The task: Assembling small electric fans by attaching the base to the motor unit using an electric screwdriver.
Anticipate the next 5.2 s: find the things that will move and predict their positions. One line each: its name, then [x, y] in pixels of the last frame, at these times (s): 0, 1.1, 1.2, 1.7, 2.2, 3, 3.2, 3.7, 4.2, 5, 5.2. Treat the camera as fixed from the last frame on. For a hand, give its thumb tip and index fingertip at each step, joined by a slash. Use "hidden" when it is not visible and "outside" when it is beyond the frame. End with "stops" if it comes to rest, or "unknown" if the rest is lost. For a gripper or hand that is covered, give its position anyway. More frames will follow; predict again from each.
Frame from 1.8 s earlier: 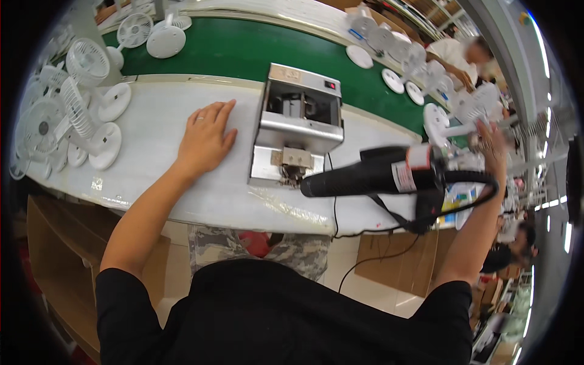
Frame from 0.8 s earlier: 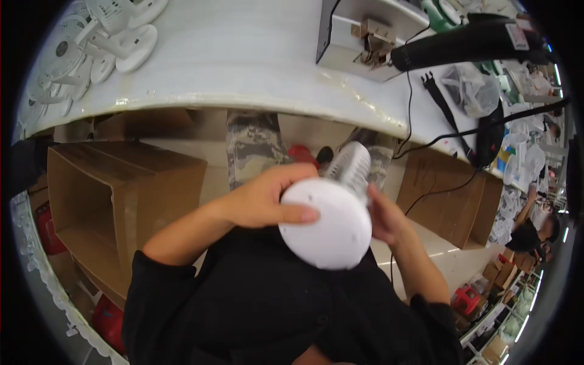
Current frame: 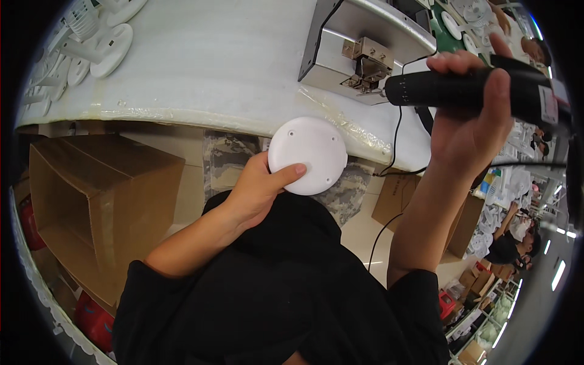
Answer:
black electric screwdriver: [470, 91] [454, 63] [459, 73] [430, 130] [417, 126] [424, 137] [483, 141] [460, 71] [395, 100] [346, 92] [317, 88]
left hand: [300, 166]/[301, 155] [294, 156]/[299, 152] [295, 156]/[299, 152] [297, 153]/[301, 152] [303, 155]/[306, 155] [304, 152]/[308, 152] [302, 157]/[305, 153] [298, 162]/[296, 153] [302, 165]/[301, 159] [305, 163]/[304, 160] [306, 163]/[304, 162]
right hand: [504, 77]/[486, 33] [557, 108]/[511, 22] [558, 110]/[514, 38] [516, 184]/[486, 79] [498, 188]/[460, 85] [491, 195]/[465, 50] [549, 227]/[554, 92] [558, 115]/[512, 30] [530, 160]/[463, 27] [498, 150]/[397, 13] [472, 146]/[355, 12]

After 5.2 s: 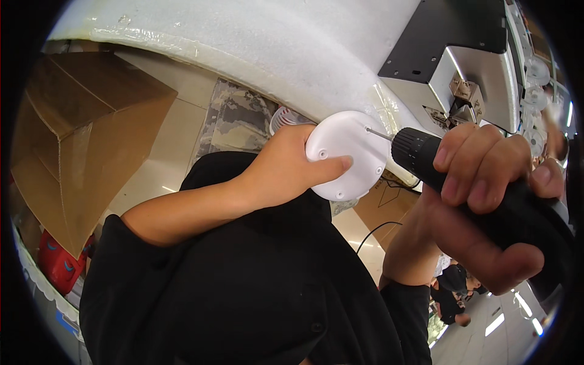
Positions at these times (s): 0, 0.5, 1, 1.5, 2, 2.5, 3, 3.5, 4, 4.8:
small white desk fan: [343, 153] [340, 151] [331, 156] [333, 154] [338, 158] [323, 162] [309, 148] [331, 151] [334, 152] [334, 157]
black electric screwdriver: [484, 192] [488, 235] [529, 219] [522, 208] [497, 221] [514, 251] [479, 231] [526, 244] [540, 209] [539, 201]
left hand: [342, 163]/[334, 155] [332, 178]/[329, 156] [319, 151]/[319, 136] [319, 144]/[316, 135] [328, 149]/[324, 142] [307, 162]/[307, 146] [299, 179]/[294, 133] [309, 165]/[309, 107] [309, 167]/[314, 110] [312, 170]/[318, 113]
right hand: [518, 289]/[551, 167] [509, 330]/[570, 201] unknown

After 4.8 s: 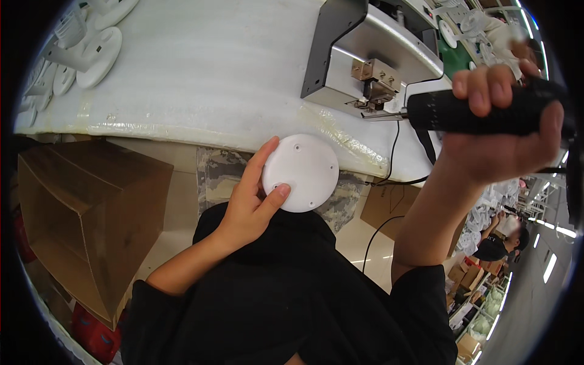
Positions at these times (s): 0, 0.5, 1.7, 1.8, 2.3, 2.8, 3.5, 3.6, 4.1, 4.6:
small white desk fan: [300, 173] [312, 171] [320, 170] [319, 170] [317, 167] [308, 173] [306, 165] [306, 166] [303, 164] [302, 167]
black electric screwdriver: [488, 109] [461, 160] [444, 174] [444, 175] [443, 172] [450, 175] [430, 144] [427, 141] [425, 100] [450, 135]
left hand: [286, 189]/[275, 143] [299, 185]/[309, 158] [306, 177]/[316, 175] [307, 178]/[316, 174] [300, 172]/[310, 171] [289, 174]/[296, 149] [296, 176]/[285, 132] [296, 176]/[285, 133] [294, 173]/[286, 131] [290, 174]/[283, 134]
right hand: [552, 128]/[522, 58] [529, 187]/[500, 97] [463, 188]/[446, 128] [467, 188]/[451, 128] [462, 190]/[441, 129] [479, 203]/[459, 127] [492, 187]/[465, 77] [488, 181]/[455, 72] [439, 103]/[391, 58] [420, 164]/[402, 63]

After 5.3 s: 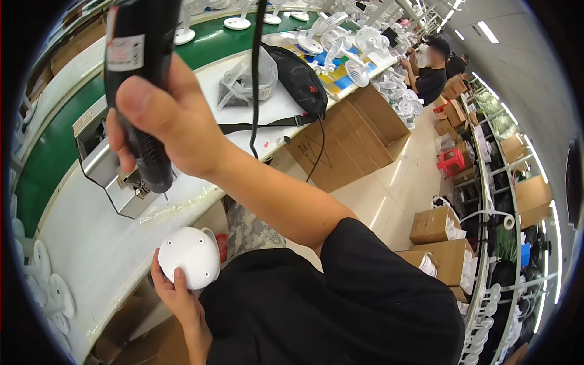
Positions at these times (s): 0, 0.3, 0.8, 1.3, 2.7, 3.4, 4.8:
small white desk fan: [191, 258] [188, 267] [193, 264] [201, 268] [214, 265] [199, 271] [229, 261]
black electric screwdriver: [141, 87] [136, 94] [198, 96] [212, 91] hidden [199, 103] [183, 113]
left hand: [179, 271]/[158, 251] [173, 282]/[154, 260] [183, 280]/[164, 258] [172, 287]/[165, 258] [174, 281]/[180, 251] [186, 279]/[170, 260] [199, 284]/[202, 267]
right hand: [123, 92]/[117, 68] [111, 115]/[116, 83] [167, 97]/[152, 79] [196, 72]/[177, 54] unknown

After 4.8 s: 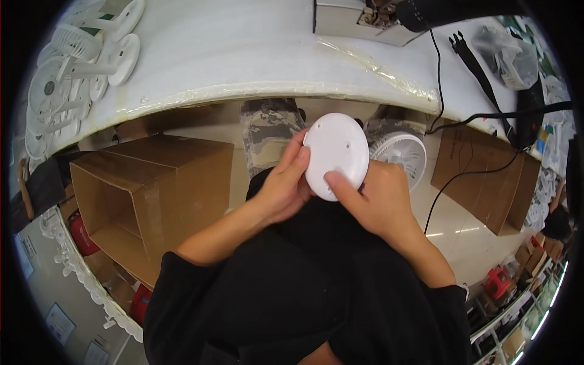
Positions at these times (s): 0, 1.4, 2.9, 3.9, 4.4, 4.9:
small white desk fan: [356, 158] [347, 147] [344, 144] [330, 147] [334, 149] [173, 166]
left hand: [302, 148]/[320, 136] [319, 148]/[311, 165] [300, 125]/[308, 150] [274, 119]/[289, 144] [274, 117]/[290, 140] [122, 159]/[143, 182]
right hand: [331, 187]/[354, 188] [310, 191]/[334, 189] [313, 188]/[333, 186] [305, 192]/[320, 181] [291, 192]/[312, 186] [475, 274]/[427, 294]

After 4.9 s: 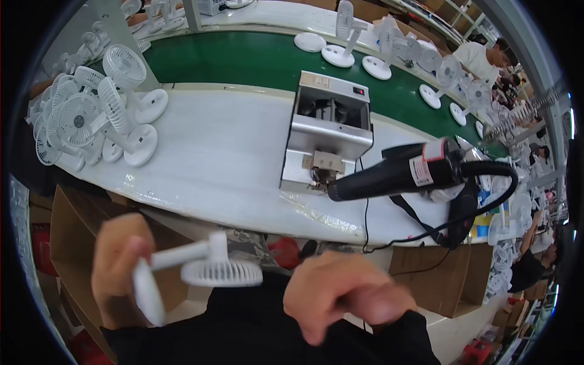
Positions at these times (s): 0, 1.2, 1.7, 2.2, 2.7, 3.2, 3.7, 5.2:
small white desk fan: [192, 266] [233, 27] stops
round white base cover: [310, 42] [314, 45] [295, 35] [331, 44] [314, 52] [373, 291] [528, 158] hidden
small white desk fan: [343, 38] [343, 38] [343, 38] [343, 38] [343, 38] [343, 38] [343, 38] [301, 23]
left hand: [145, 243]/[151, 261] [304, 42]/[293, 39] [300, 33]/[293, 29] [303, 33]/[308, 31] [286, 45]/[288, 34] [323, 291]/[329, 305] [247, 244]/[256, 242] [326, 45]/[318, 25]
right hand: [335, 327]/[319, 338] [288, 244]/[293, 248] [279, 243]/[285, 244] [291, 236]/[295, 240] [291, 240]/[293, 239] [404, 301]/[398, 284] [539, 179]/[523, 165] [321, 229]/[324, 234]

